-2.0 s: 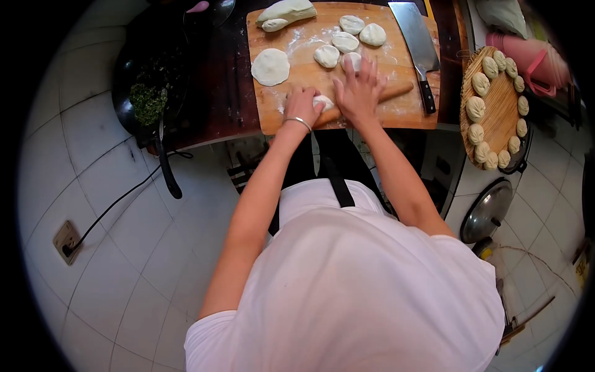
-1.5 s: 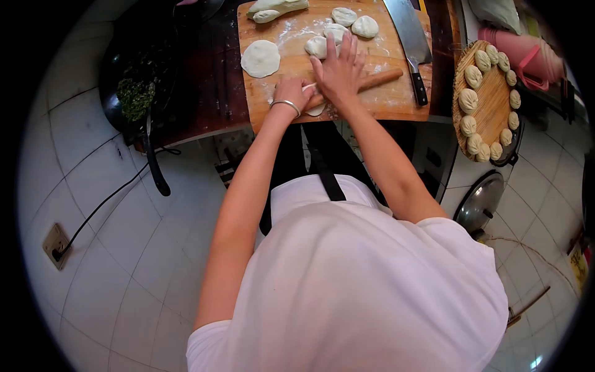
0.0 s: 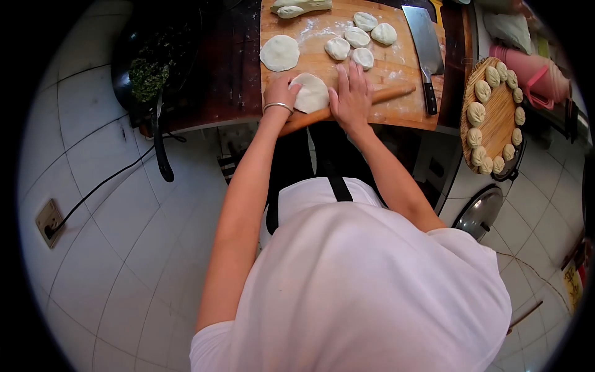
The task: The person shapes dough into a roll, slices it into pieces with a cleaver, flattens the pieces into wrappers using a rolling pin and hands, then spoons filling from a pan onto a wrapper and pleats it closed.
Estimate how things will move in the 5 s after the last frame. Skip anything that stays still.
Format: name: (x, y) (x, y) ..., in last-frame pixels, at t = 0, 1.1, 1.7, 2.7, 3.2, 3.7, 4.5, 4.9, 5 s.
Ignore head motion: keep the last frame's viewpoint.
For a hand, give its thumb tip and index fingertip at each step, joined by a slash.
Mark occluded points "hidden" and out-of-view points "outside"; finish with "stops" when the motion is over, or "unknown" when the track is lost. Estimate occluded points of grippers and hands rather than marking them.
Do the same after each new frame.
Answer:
wooden rolling pin: (348, 107) (377, 110) (376, 114) (370, 107) (364, 93) (372, 103) (370, 110) stops
round piece of dough: (309, 93) (279, 87) stops
round piece of dough: (363, 58) (364, 61) (339, 94) (340, 91) (338, 86) (337, 84) (320, 33) (315, 30) (315, 30)
round piece of dough: (337, 48) (337, 48) (337, 48) (337, 48) (337, 48) (337, 48) (337, 48) (340, 51) (348, 67)
left hand: (302, 87)/(295, 83) (366, 63)/(373, 54) (335, 84)/(332, 78) (333, 92)/(326, 85) (333, 86)/(324, 81) (334, 84)/(326, 78) (309, 31)/(306, 19) (341, 53)/(343, 40) (348, 67)/(350, 54)
right hand: (331, 91)/(342, 69) (375, 102)/(379, 94) (362, 98)/(383, 80) (358, 85)/(376, 67) (354, 67)/(373, 49) (354, 84)/(372, 64) (367, 104)/(377, 89) (371, 103)/(379, 89) (373, 101)/(380, 88)

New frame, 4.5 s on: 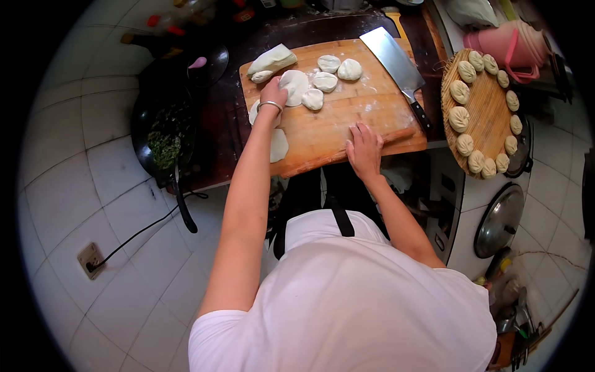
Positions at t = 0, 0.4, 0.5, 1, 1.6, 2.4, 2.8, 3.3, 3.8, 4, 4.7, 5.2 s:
wooden rolling pin: (351, 149) (352, 150) (352, 149) (353, 134) (354, 138) (346, 128) (346, 130) (353, 140) (368, 151) (369, 150) (360, 137) (367, 151)
round piece of dough: (313, 99) (315, 100) (325, 112) (335, 125) (335, 128) (334, 127) (330, 128) (321, 132) (294, 121) stops
round piece of dough: (324, 81) (324, 81) (324, 81) (324, 81) (324, 81) (324, 81) (324, 81) (324, 81) (337, 95) (348, 139) (347, 129) (342, 130)
left hand: (284, 88)/(279, 77) (315, 102)/(313, 89) (325, 112)/(323, 101) (332, 127)/(327, 119) (332, 119)/(327, 115) (329, 124)/(324, 116) (324, 128)/(318, 119) (315, 133)/(305, 126) (339, 104)/(331, 92) (346, 137)/(341, 126) (341, 117)/(338, 114) (337, 120)/(331, 117)
right hand: (348, 143)/(353, 127) (351, 141)/(355, 127) (353, 139)/(356, 126) (349, 104)/(361, 85) (343, 117)/(358, 96) (337, 103)/(352, 82) (335, 109)/(350, 88) (338, 127)/(351, 105) (363, 144)/(368, 129) (369, 132)/(378, 116) (358, 117)/(373, 99) (362, 135)/(377, 118)

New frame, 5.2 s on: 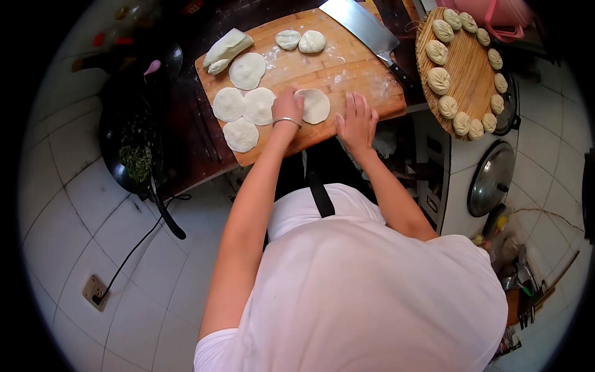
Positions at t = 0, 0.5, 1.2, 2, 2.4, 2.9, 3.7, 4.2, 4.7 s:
wooden rolling pin: (342, 125) (342, 123) (340, 62) (353, 57) stops
round piece of dough: (312, 106) (312, 109) (233, 136) (151, 251) (138, 259) (137, 242) (131, 212) (126, 186) (124, 188)
metal spoon: (152, 184) (152, 184) (152, 184) (152, 184) (152, 184) (131, 152) (134, 162) (117, 186) (110, 187)
left hand: (305, 97)/(298, 94) (306, 107)/(297, 102) (213, 154)/(216, 123) (141, 266)/(130, 242) (131, 269)/(122, 252) (128, 247)/(125, 231) (122, 222)/(120, 204) (117, 197)/(114, 181) (118, 197)/(111, 186)
right hand: (334, 109)/(347, 89) (330, 105)/(341, 84) (358, 95)/(363, 81) (270, 124)/(262, 115) (141, 179)/(139, 174) (139, 149)/(139, 143) (138, 155)/(140, 151) (122, 178)/(123, 173) (120, 178)/(117, 173)

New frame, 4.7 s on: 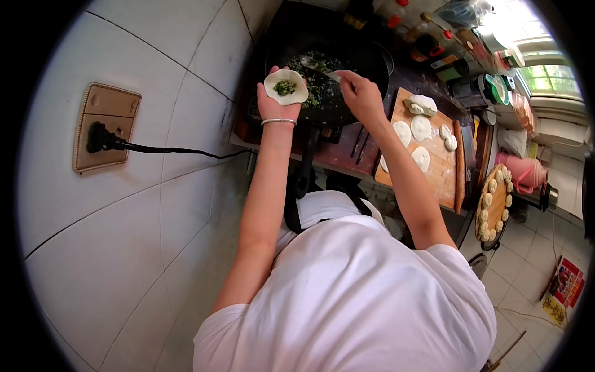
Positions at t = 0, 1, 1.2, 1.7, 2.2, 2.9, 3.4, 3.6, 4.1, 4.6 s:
round piece of dough: (285, 87) (298, 86) (299, 81) (295, 87) (270, 109) (304, 87) (306, 84) (304, 84) (304, 85) (301, 91)
metal spoon: (322, 72) (316, 84) (315, 87) (312, 87) (322, 102) (320, 93) (319, 94) (327, 83) (316, 95) (316, 98)
left hand: (258, 85)/(275, 67) (267, 79)/(290, 65) (271, 75)/(292, 60) (267, 81)/(287, 66) (239, 105)/(263, 90) (271, 77)/(297, 68) (273, 76)/(299, 64) (271, 77)/(295, 64) (271, 77)/(296, 66) (270, 81)/(295, 70)
right hand: (342, 83)/(337, 76) (338, 101)/(330, 85) (338, 110)/(325, 89) (334, 106)/(325, 91) (333, 101)/(331, 99) (338, 114)/(330, 97) (338, 113)/(330, 97) (342, 112)/(337, 94) (338, 114)/(331, 98) (337, 114)/(330, 100)

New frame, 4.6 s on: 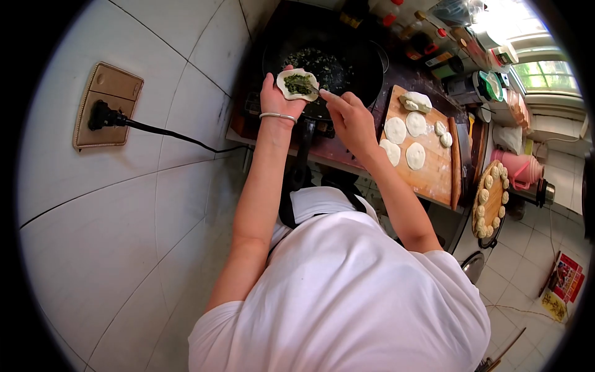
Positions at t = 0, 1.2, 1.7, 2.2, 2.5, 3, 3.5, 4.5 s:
round piece of dough: (297, 85) (287, 95) (306, 107) (316, 111) stops
metal spoon: (312, 88) (335, 97) (319, 88) (319, 88) (319, 88) (319, 88) (319, 88) hidden
left hand: (268, 74)/(292, 64) (263, 84)/(286, 76) (281, 89)/(304, 86) unknown
right hand: (333, 105)/(326, 91) (342, 101)/(341, 101) (335, 104)/(328, 107) (335, 106)/(332, 110) (335, 106)/(334, 110) (336, 113)/(338, 105) stops

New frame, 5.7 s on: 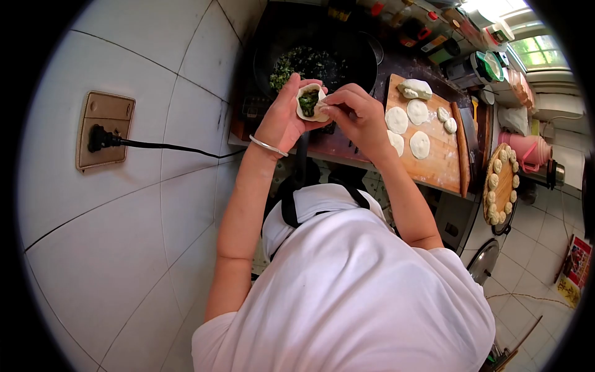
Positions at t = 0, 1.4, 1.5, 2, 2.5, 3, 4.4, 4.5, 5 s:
round piece of dough: (312, 102) (312, 95) (308, 96) (303, 108) (310, 109) (314, 116) (327, 107) (332, 109) (399, 128)
left hand: (290, 74)/(321, 83) (279, 70)/(315, 78) (274, 73)/(316, 76) (286, 82)/(311, 85) (310, 95)/(320, 88) (305, 85)/(330, 91) (295, 82)/(329, 82) (301, 85)/(334, 85) (381, 93)/(410, 108)
right hand: (326, 108)/(330, 99) (321, 102)/(327, 95) (319, 102)/(326, 95) (316, 112)/(320, 103) (321, 111)/(327, 94) (323, 119)/(328, 108) (343, 105)/(343, 101) (349, 108)/(348, 103) (411, 133)/(414, 125)

